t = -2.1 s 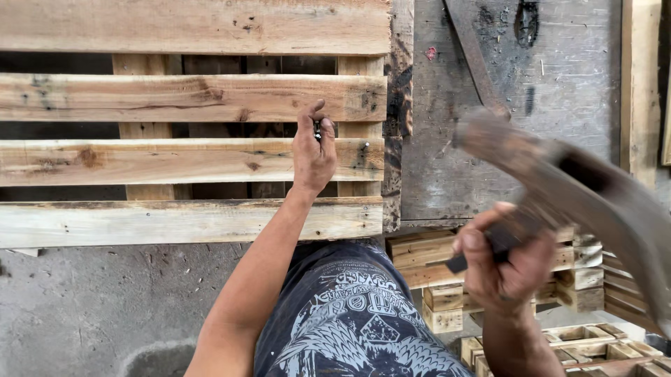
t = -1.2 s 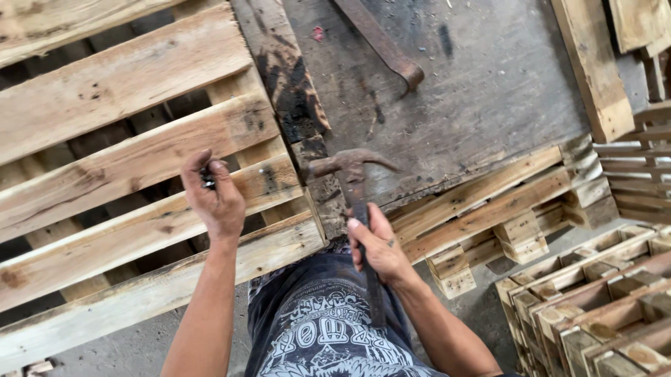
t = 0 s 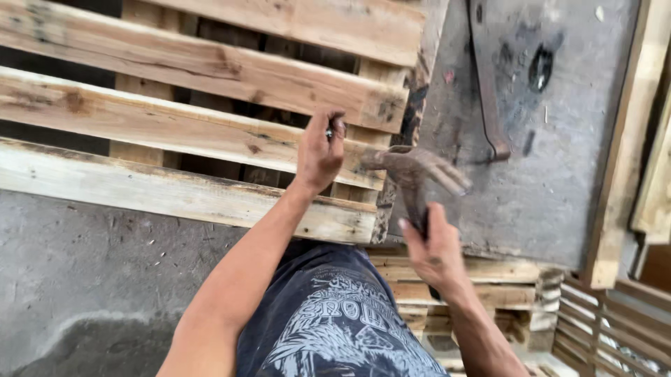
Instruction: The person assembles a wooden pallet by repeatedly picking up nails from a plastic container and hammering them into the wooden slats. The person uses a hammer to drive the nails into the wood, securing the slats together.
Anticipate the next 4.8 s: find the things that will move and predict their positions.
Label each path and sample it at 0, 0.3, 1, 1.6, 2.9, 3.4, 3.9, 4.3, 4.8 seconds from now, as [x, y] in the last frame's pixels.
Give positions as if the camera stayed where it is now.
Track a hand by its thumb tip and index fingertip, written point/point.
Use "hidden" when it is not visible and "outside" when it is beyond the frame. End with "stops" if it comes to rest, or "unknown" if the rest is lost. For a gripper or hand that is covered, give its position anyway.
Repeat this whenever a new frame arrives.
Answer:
rusty claw hammer: [415, 199] [595, 298] [562, 284] [403, 193] [413, 148] [411, 173] [411, 188] [418, 187] [443, 166]
bunch of nails: [330, 131] [330, 132] hidden hidden [297, 114] [302, 121] [317, 88] [330, 90] [342, 92]
left hand: [344, 122]/[346, 113] [341, 124]/[341, 113] [318, 117]/[326, 93] [318, 111]/[328, 86] [297, 99]/[306, 88] [306, 102]/[307, 98] [333, 83]/[338, 73] [345, 85]/[348, 81] [348, 91]/[358, 83]
right hand: [409, 222]/[420, 217] outside/[623, 289] [618, 294]/[608, 281] [396, 211]/[409, 203] [380, 156]/[392, 158] [379, 181]/[392, 183] [379, 195]/[389, 198] [393, 194]/[398, 198] [417, 186]/[418, 189]

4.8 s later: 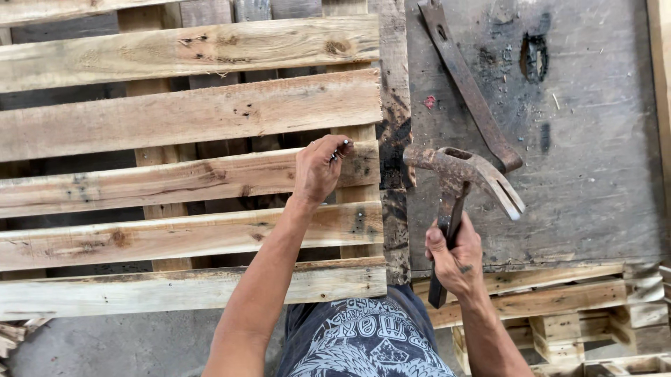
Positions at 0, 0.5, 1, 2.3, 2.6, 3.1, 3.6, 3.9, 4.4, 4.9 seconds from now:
rusty claw hammer: [453, 201] [419, 175] [426, 173] [595, 231] [438, 164] [427, 169] [579, 221] [509, 187] [462, 190] [450, 197]
bunch of nails: [335, 154] [349, 153] [349, 151] hidden hidden hidden hidden hidden hidden hidden
left hand: [341, 150]/[347, 142] [356, 145]/[361, 142] [355, 149]/[363, 142] [325, 121]/[335, 98] [328, 113]/[337, 91] [334, 118]/[342, 95] [342, 118]/[342, 106] [345, 148]/[328, 153] [343, 151]/[324, 159] [340, 152]/[322, 158]
right hand: [429, 230]/[434, 228] [412, 197]/[428, 185] [417, 196]/[425, 184] [554, 224]/[527, 212] [435, 194]/[448, 193] [419, 185]/[438, 181] [622, 209]/[636, 203] [463, 216]/[473, 215] [428, 217]/[440, 215] [434, 218]/[433, 216]

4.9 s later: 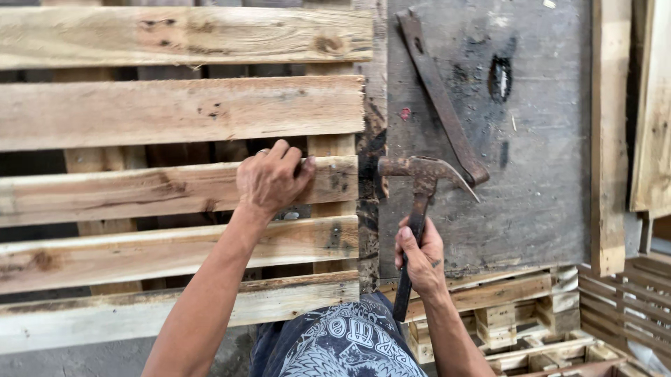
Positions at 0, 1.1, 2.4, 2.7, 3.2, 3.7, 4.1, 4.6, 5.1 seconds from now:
rusty claw hammer: [419, 209] [385, 224] [394, 192] [538, 303] [526, 184] [451, 171] [392, 186] [436, 196] [407, 112]
left hand: [313, 158]/[292, 162] [306, 156]/[285, 162] [310, 140]/[301, 149] [310, 137]/[301, 148] [305, 138]/[302, 150] [308, 147]/[302, 150] [305, 147]/[302, 156] [246, 106]/[256, 110] [254, 109]/[260, 97]
right hand: [405, 230]/[403, 227] [382, 231]/[375, 237] [385, 222]/[404, 217] [565, 291]/[577, 274] [473, 228]/[472, 223] [427, 213]/[438, 211] [381, 218]/[389, 209] [410, 220]/[419, 220] [378, 131]/[388, 121]

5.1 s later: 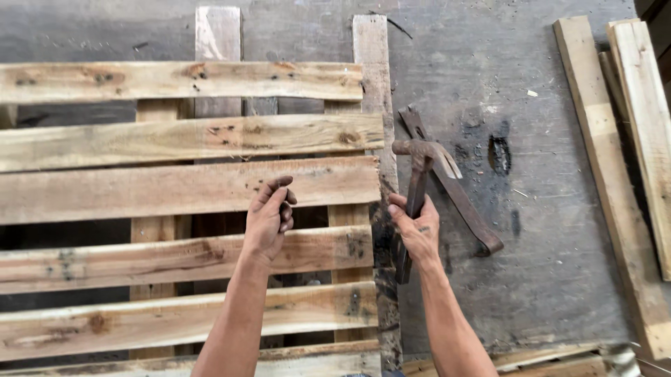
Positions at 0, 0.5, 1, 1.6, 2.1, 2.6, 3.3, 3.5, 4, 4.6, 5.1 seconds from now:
rusty claw hammer: [417, 188] [402, 189] [409, 177] [416, 167] [403, 167] [394, 187] [423, 163] [407, 144] [395, 141] [390, 139] [431, 197]
bunch of nails: [284, 210] [269, 198] hidden hidden hidden hidden hidden hidden hidden hidden [222, 158]
wide pinkish wooden slat: [178, 190] [184, 198] [191, 183] [196, 179] [174, 189] [167, 200] stops
yellowish knotted wooden slat: [189, 139] [189, 139] [189, 139] [189, 139] [189, 139] [189, 139] [181, 139] [184, 136] [169, 139] [175, 141] [175, 139]
left hand: [284, 190]/[289, 179] [275, 192]/[277, 188] [152, 199]/[150, 205] [143, 146]/[138, 136] [150, 153]/[153, 149] [141, 148]/[135, 153] [256, 105]/[248, 105] [251, 110]/[240, 112] [234, 107]/[229, 112] [233, 106]/[225, 111] [210, 133]/[220, 138]
right hand: [392, 206]/[401, 196] [371, 210]/[383, 201] [382, 194]/[392, 190] [387, 191]/[397, 185] [375, 200]/[388, 188] [371, 208]/[384, 201] [391, 177]/[401, 165] [380, 159]/[387, 150] [370, 161]/[377, 157] [366, 162]/[372, 160] [405, 213]/[414, 211]

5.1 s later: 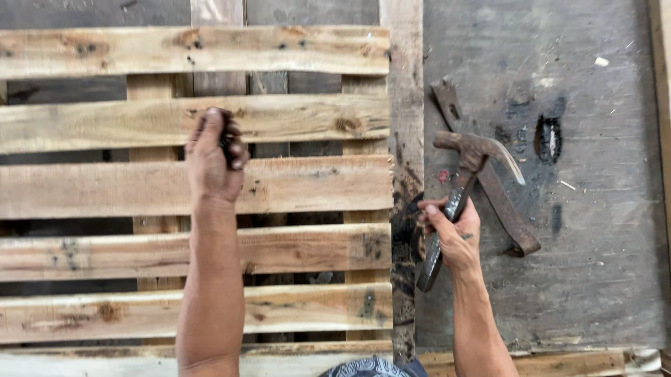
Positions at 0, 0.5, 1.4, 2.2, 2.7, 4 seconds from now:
rusty claw hammer: [461, 188] [459, 237] [439, 255] [470, 214] [452, 190] [568, 219]
bunch of nails: [226, 142] [261, 150] [318, 163] [353, 163] [365, 164] [332, 152]
left hand: [211, 114]/[223, 119] [343, 152]/[333, 141] [338, 154]/[337, 144] [369, 157]/[366, 152] [377, 158]/[380, 151] [335, 136]/[330, 125]
right hand: [430, 206]/[440, 203] [446, 256]/[446, 262] [428, 275]/[426, 278] [452, 245]/[458, 228] [438, 225]/[451, 199] [463, 221]/[469, 202]

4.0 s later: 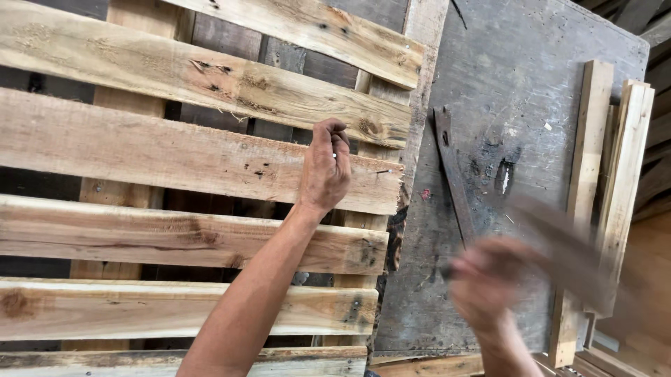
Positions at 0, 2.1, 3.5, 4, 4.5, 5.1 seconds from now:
rusty claw hammer: [540, 257] [403, 198] [418, 105] [413, 103] [407, 103] [406, 103]
bunch of nails: [334, 153] [327, 141] [267, 70] [280, 64] [278, 64] [276, 54]
yellowish knotted wooden slat: [183, 73] [183, 73] [151, 66] [169, 57] [161, 63] [164, 56]
left hand: [341, 138]/[340, 126] [332, 127]/[333, 121] [282, 67]/[255, 75] [303, 58]/[262, 78] [302, 60]/[262, 79] [297, 46]/[267, 61]
right hand: [453, 244]/[456, 228] [400, 216]/[414, 217] [377, 131]/[395, 118] [376, 128]/[393, 122] stops

